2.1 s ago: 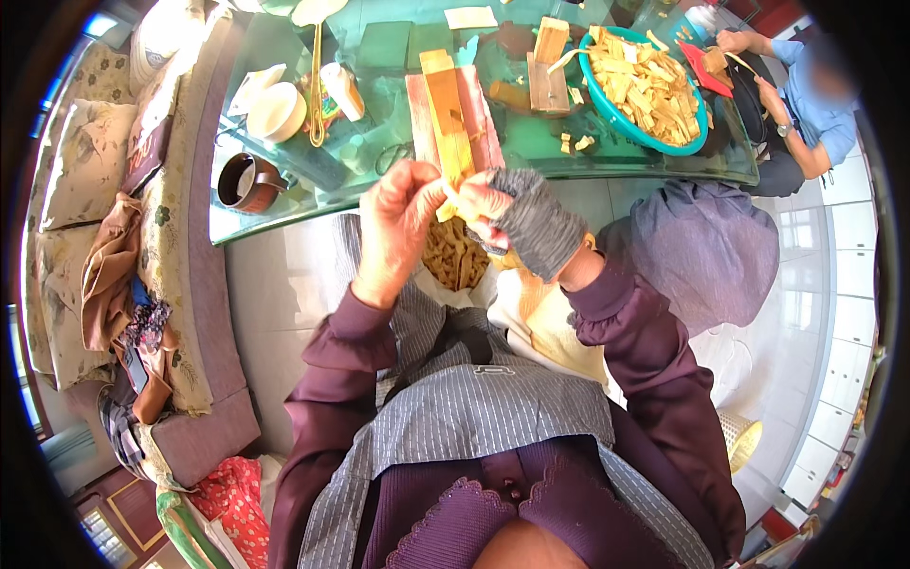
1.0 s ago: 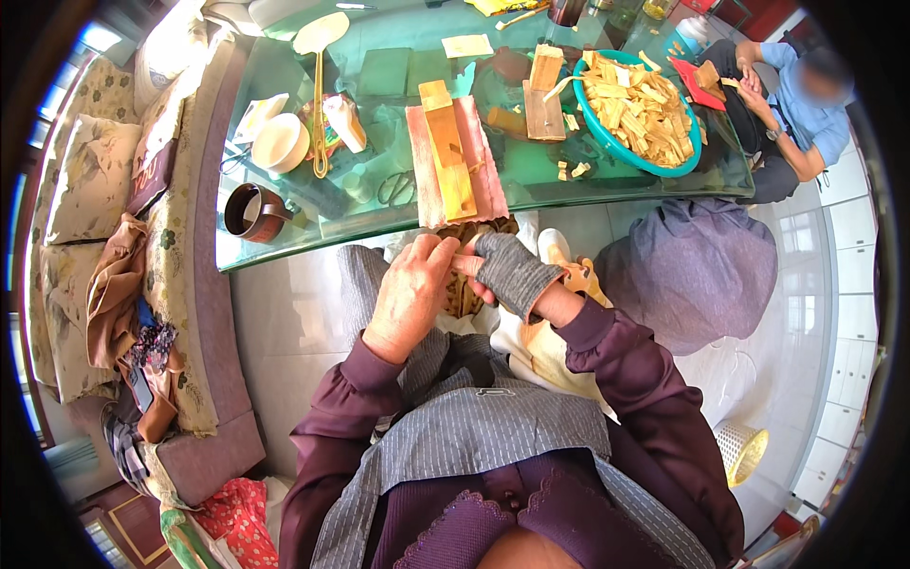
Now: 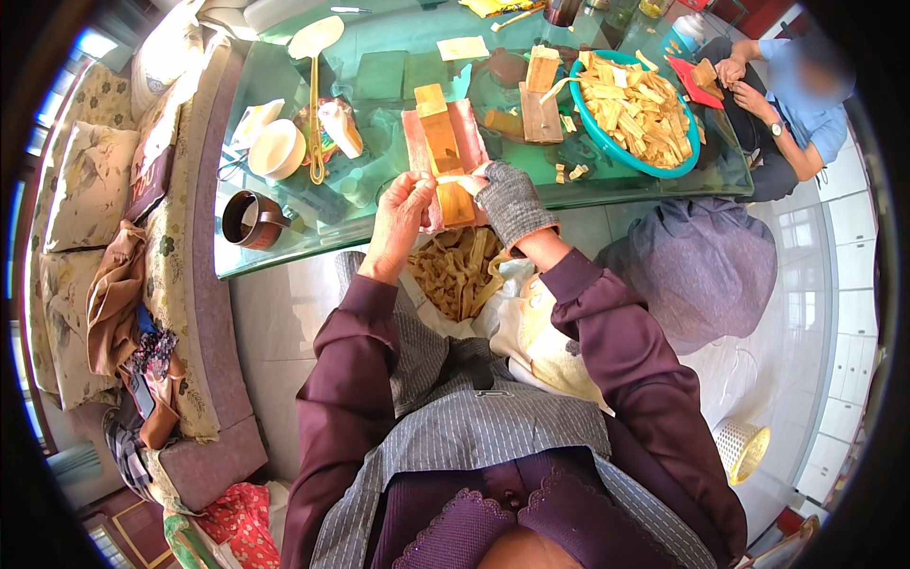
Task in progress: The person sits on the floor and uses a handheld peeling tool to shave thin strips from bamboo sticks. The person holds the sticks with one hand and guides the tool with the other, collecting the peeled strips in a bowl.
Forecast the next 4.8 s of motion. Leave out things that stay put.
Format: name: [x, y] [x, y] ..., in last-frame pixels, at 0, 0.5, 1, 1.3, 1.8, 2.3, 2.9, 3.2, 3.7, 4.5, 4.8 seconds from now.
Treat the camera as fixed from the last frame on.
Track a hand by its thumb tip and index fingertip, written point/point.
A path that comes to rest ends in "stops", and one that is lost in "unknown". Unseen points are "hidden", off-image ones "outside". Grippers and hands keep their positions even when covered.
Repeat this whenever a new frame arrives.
long pale yellow strip: [449, 179] [472, 202] [438, 271] [449, 257] [431, 269] [438, 248] [478, 245] [451, 253] [437, 262] [457, 182] [473, 187]
left hand: [428, 180]/[434, 184] [448, 245]/[448, 243] [452, 260]/[466, 255] [430, 272]/[440, 258] [429, 262]/[428, 258] [431, 243]/[430, 234] [449, 264]/[449, 259] [438, 265]/[431, 230] [420, 252]/[428, 232] [438, 185]/[440, 193] [440, 225]/[432, 223]
right hand: [465, 180]/[474, 184] [464, 218]/[463, 206] [440, 284]/[431, 267] [447, 257]/[445, 233] [435, 284]/[443, 272] [445, 250]/[437, 255] [498, 185]/[487, 209] [455, 235]/[463, 240] [435, 280]/[438, 275] [467, 175]/[477, 182] [474, 200]/[483, 200]

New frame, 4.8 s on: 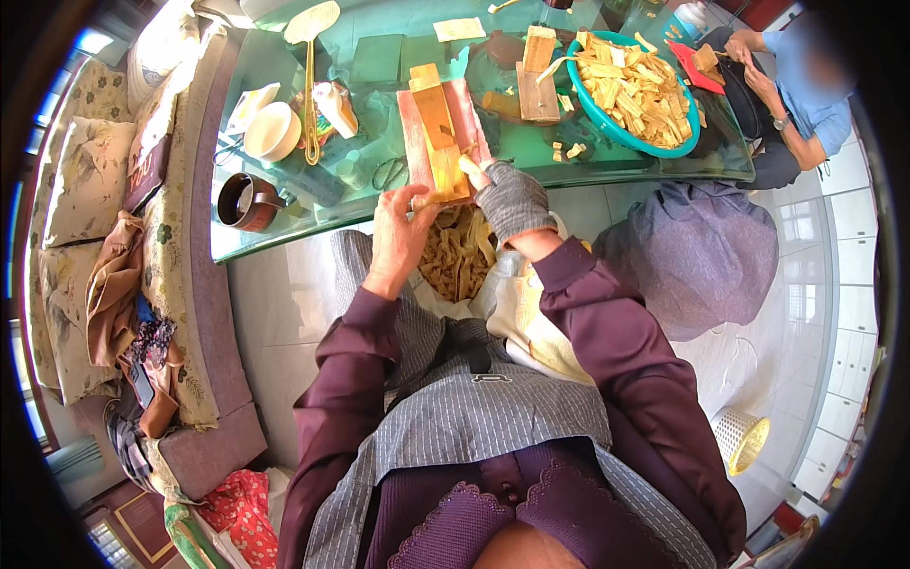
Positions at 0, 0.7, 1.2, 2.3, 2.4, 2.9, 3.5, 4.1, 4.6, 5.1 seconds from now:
long pale yellow strip: [469, 166] [439, 249] [433, 235] [444, 229] [446, 230] [463, 258] [423, 210] [432, 267] [454, 256] [454, 268]
left hand: [436, 204]/[428, 202] [456, 255]/[471, 266] [436, 236]/[432, 224] [425, 224]/[426, 223] [408, 223]/[409, 222] [447, 262]/[452, 237] [392, 202]/[360, 180] [406, 242]/[425, 241] [460, 297]/[479, 286] [435, 268]/[437, 255]
right hand: [470, 179]/[479, 179] [446, 246]/[425, 224] [429, 239]/[442, 230] [458, 257]/[463, 241] [475, 249]/[477, 245] [463, 269]/[475, 261] [449, 231]/[445, 240] [456, 285]/[466, 293] [459, 296]/[448, 288] [462, 240]/[457, 247]

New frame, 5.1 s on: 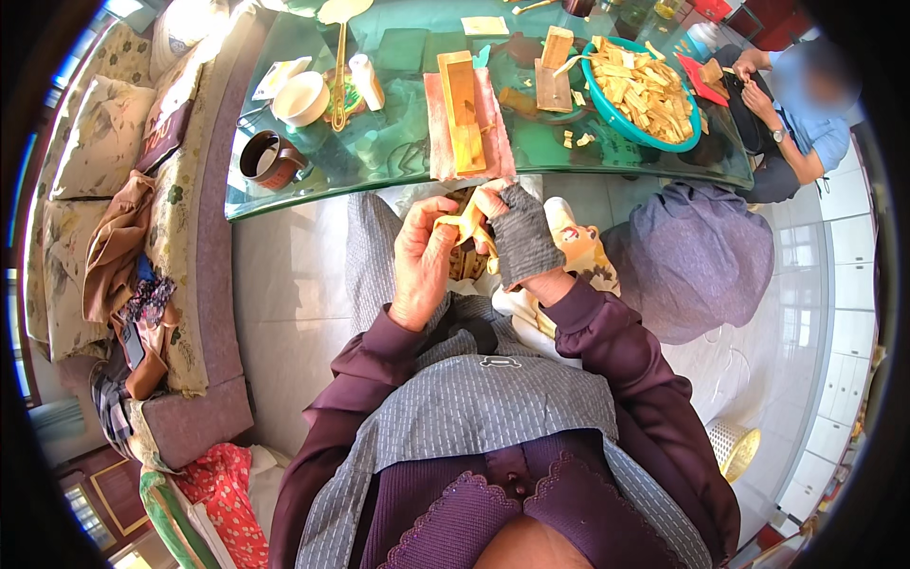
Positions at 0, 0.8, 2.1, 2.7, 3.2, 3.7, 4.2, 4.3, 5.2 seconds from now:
long pale yellow strip: [469, 223] [457, 223] [459, 239] [470, 229] [457, 175] [470, 139] [500, 151] [493, 153] [463, 151]
left hand: [452, 222]/[455, 210] [451, 220]/[456, 214] [442, 242]/[442, 245] [449, 232]/[455, 215] [443, 175]/[446, 166] [444, 135]/[449, 138] [453, 161]/[444, 169] [454, 165]/[448, 176] [458, 148]/[461, 150]
right hand: [479, 198]/[473, 206] [458, 230]/[472, 214] [484, 254]/[484, 257] [468, 242]/[480, 241] [465, 183]/[470, 190] [483, 139]/[485, 142] [492, 139]/[491, 152] [487, 138]/[486, 148] [478, 142]/[478, 145]

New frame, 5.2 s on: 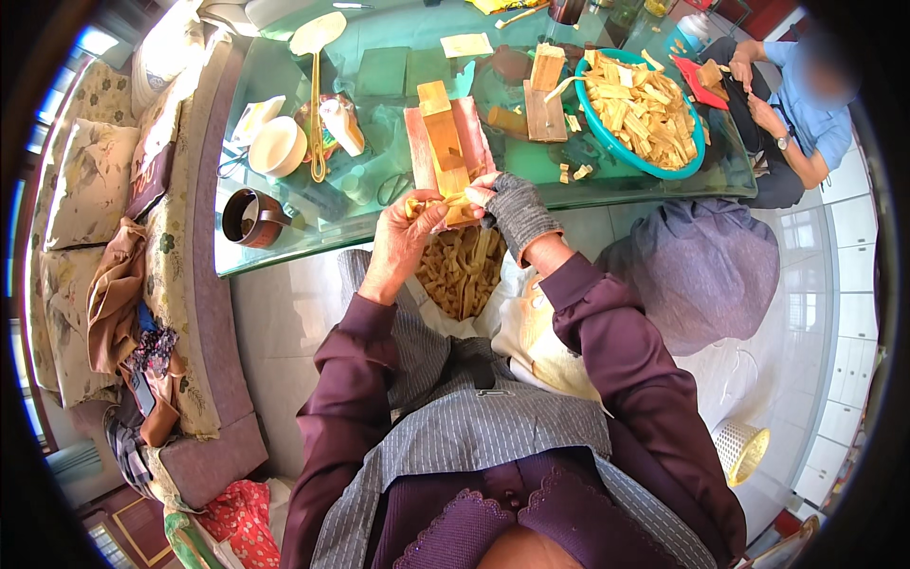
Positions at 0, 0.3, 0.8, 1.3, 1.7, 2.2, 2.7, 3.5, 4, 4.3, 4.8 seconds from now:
long pale yellow strip: [452, 201] [449, 188] [478, 216] hidden hidden hidden hidden hidden hidden hidden hidden
long pale yellow strip: hidden hidden hidden hidden hidden hidden [459, 256] [457, 417] [439, 286] [455, 297] [434, 313]
left hand: [445, 203]/[449, 201] [437, 192]/[440, 192] [425, 214]/[429, 224] [446, 276]/[443, 256] [351, 272]/[369, 249] [317, 297]/[341, 274] [330, 281]/[351, 258] [485, 309]/[518, 309] [463, 310]/[478, 303] [448, 316]/[443, 302] [431, 304]/[458, 288]
right hand: [468, 188]/[468, 189] [464, 182]/[463, 182] [486, 200]/[483, 211] [605, 143]/[594, 141] [471, 240]/[472, 242] [469, 261]/[469, 270] [452, 267]/[461, 275] [519, 540]/[487, 519] [477, 288]/[471, 278] [465, 286]/[467, 271] [449, 322]/[455, 289]

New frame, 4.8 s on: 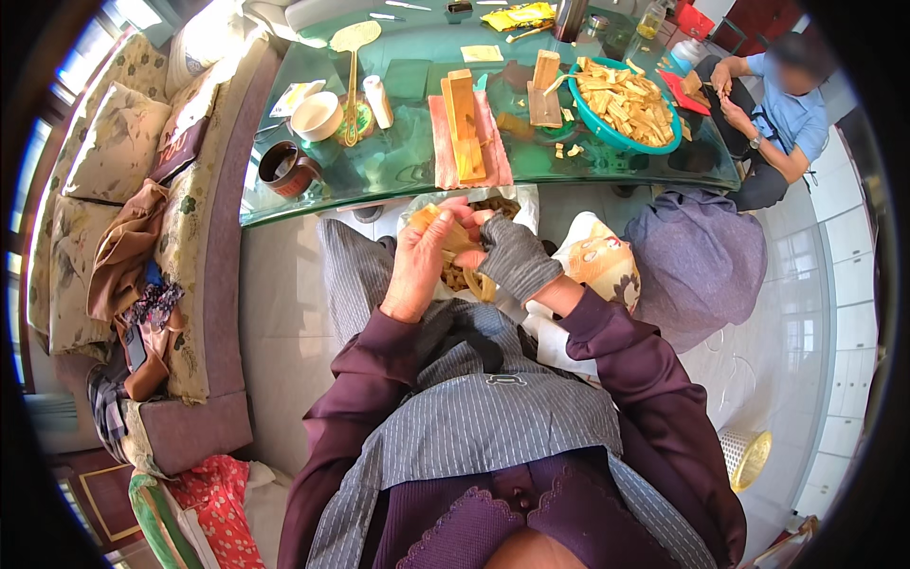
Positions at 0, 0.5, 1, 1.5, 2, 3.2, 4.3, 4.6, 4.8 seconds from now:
long pale yellow strip: [448, 235] [477, 206] [464, 219] [484, 193] [460, 189] [470, 190] [474, 151] [475, 153] [491, 169]
left hand: [448, 212]/[471, 208] [478, 209]/[488, 190] [463, 198]/[486, 203] [467, 203]/[476, 196] [461, 184]/[464, 177] [461, 192]/[460, 166] [453, 148]/[460, 147] [459, 157]/[457, 153] [455, 173]/[455, 164]
right hand: [460, 249]/[466, 223] [482, 217]/[485, 206] [468, 225]/[471, 219] [489, 186]/[492, 192] [458, 205]/[460, 191] [484, 188]/[487, 193] [489, 153]/[499, 162] [488, 159]/[500, 166] [492, 166]/[504, 176]

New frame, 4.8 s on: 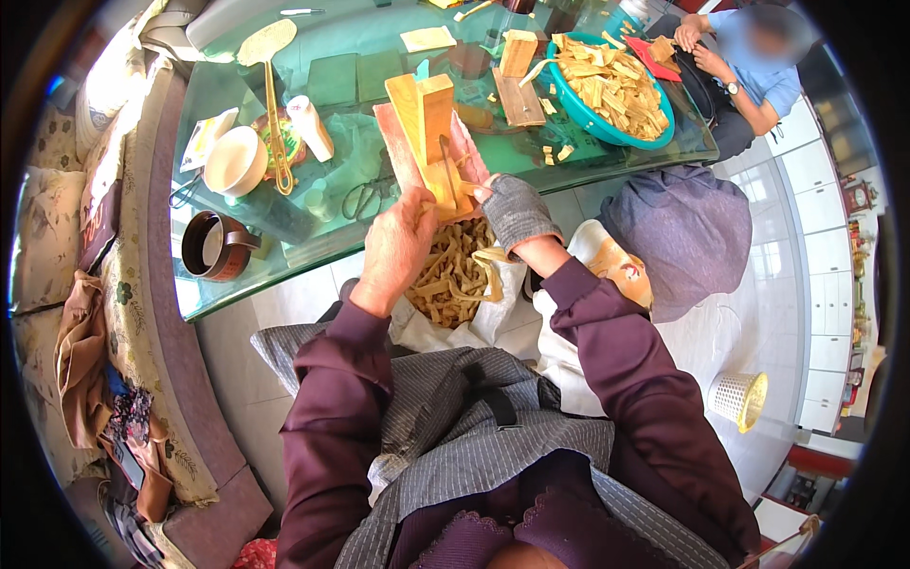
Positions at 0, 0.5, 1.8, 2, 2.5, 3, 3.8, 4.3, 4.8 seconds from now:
long pale yellow strip: [471, 191] [428, 285] [454, 231] [461, 220] [464, 216] [469, 228] [447, 255] [451, 186] [476, 187]
left hand: [433, 211]/[428, 197] [459, 245]/[480, 260] [448, 228]/[455, 220] [448, 225]/[457, 220] [455, 223]/[459, 222] [455, 245]/[446, 212] [436, 240]/[431, 228] [429, 186]/[433, 183] [434, 204]/[424, 192]
right hand: [473, 188]/[486, 196] [442, 289]/[442, 270] [454, 247]/[458, 237] [466, 235]/[473, 223] [472, 214]/[465, 235] [495, 224]/[494, 234] [450, 273]/[455, 274] [467, 189]/[479, 192] [477, 192]/[490, 197]

